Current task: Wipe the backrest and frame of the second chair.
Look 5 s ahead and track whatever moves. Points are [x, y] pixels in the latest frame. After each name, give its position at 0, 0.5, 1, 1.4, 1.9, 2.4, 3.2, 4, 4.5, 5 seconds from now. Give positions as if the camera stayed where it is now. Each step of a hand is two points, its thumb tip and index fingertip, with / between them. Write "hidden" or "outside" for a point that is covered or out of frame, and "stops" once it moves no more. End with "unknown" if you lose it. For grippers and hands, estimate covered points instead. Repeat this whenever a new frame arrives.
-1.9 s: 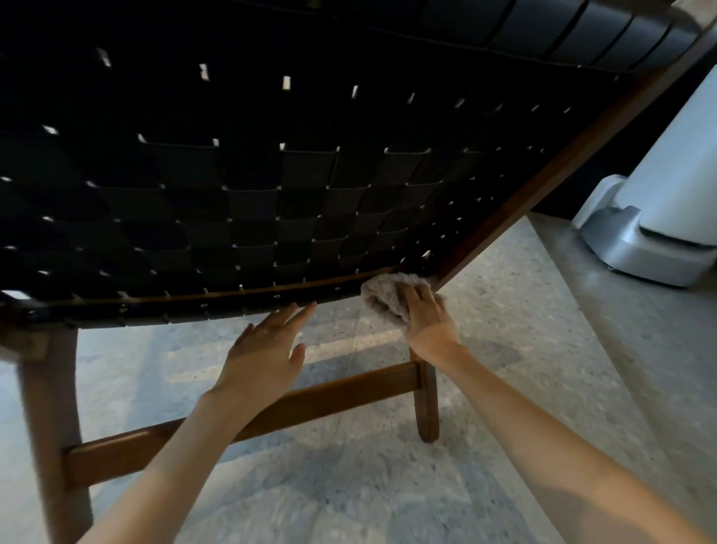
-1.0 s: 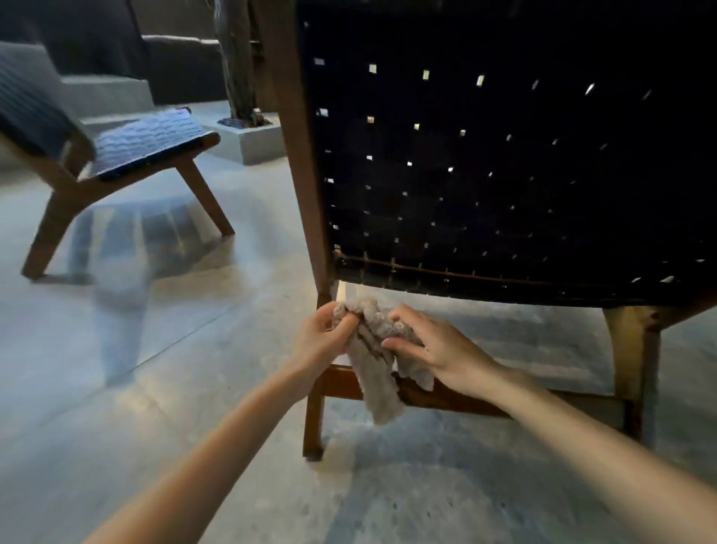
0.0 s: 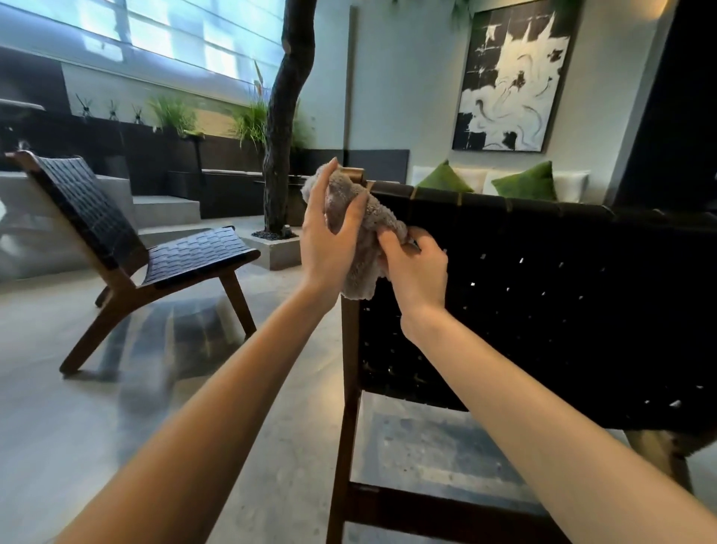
grey cleaning cloth: [364, 230] [358, 273] [355, 363] [361, 396] [357, 409] [352, 424] outside [393, 509] [390, 505] [469, 518]
left hand: [363, 196]/[338, 161] [354, 253]/[327, 217] [353, 352]/[344, 328] [351, 388]/[348, 374] [352, 398]/[342, 384] [348, 424]/[345, 405] outside [385, 514]/[379, 471] [375, 541]/[368, 498] [452, 539]/[447, 504]
right hand: [384, 228]/[388, 226] [372, 276]/[374, 268] [364, 356]/[367, 351] [369, 397]/[370, 394] [367, 416]/[368, 390] [359, 439]/[357, 403] [355, 530]/[345, 505] [398, 517]/[398, 471] [397, 536]/[395, 478] outside/[476, 504]

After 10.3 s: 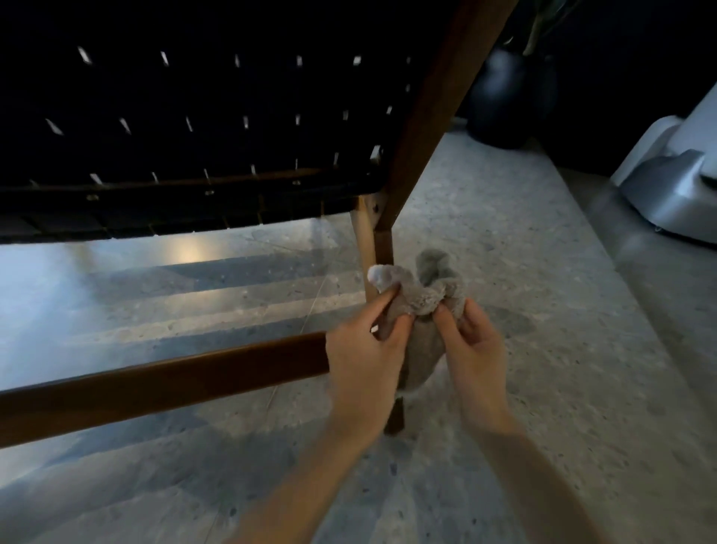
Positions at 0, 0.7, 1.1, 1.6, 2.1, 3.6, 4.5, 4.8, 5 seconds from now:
grey cleaning cloth: [419, 308] hidden outside [443, 65] [390, 191] hidden hidden hidden outside

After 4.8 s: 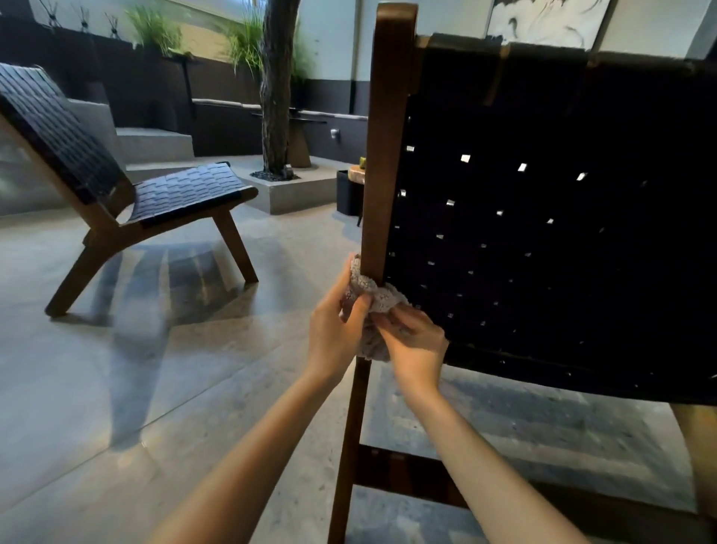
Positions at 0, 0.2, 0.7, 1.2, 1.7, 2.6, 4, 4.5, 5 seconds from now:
grey cleaning cloth: [374, 305] [376, 335] [380, 358] [378, 397] [433, 455] [379, 375] [602, 413] [634, 416] [508, 402]
left hand: [365, 294]/[355, 256] [364, 329]/[359, 297] [358, 351]/[353, 325] [370, 387]/[359, 374] [411, 410]/[407, 408] [359, 427]/[370, 378] [566, 477]/[556, 449] [572, 492]/[563, 459] [494, 472]/[493, 452]
right hand: [373, 314]/[379, 301] [370, 342]/[374, 325] [371, 367]/[390, 355] [383, 409]/[381, 398] [420, 426]/[440, 396] [390, 349]/[392, 355] [629, 396]/[636, 397] [675, 408]/[679, 415] [515, 377]/[519, 378]

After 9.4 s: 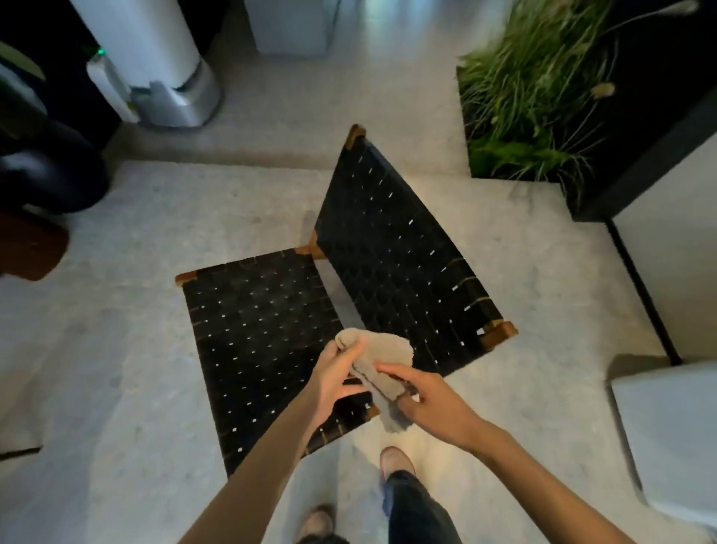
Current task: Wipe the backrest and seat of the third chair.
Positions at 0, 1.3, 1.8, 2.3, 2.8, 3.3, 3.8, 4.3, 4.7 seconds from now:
grey cleaning cloth: [381, 361] [439, 329] [404, 353] [396, 359] [379, 320] [396, 359] [459, 321] [479, 344] [452, 382]
left hand: [364, 340]/[361, 333] [445, 351]/[443, 337] [404, 372]/[403, 361] [413, 379]/[406, 362] [380, 328]/[377, 321] [405, 374]/[400, 367] [480, 340]/[483, 317] [473, 367]/[487, 375] [450, 403]/[459, 389]
right hand: [394, 397]/[368, 367] [457, 353]/[494, 351] [445, 354]/[487, 356] [446, 353]/[487, 354] [445, 354]/[486, 355] [444, 355]/[486, 356] [468, 377]/[484, 359] [505, 391]/[526, 377] [478, 388]/[472, 386]

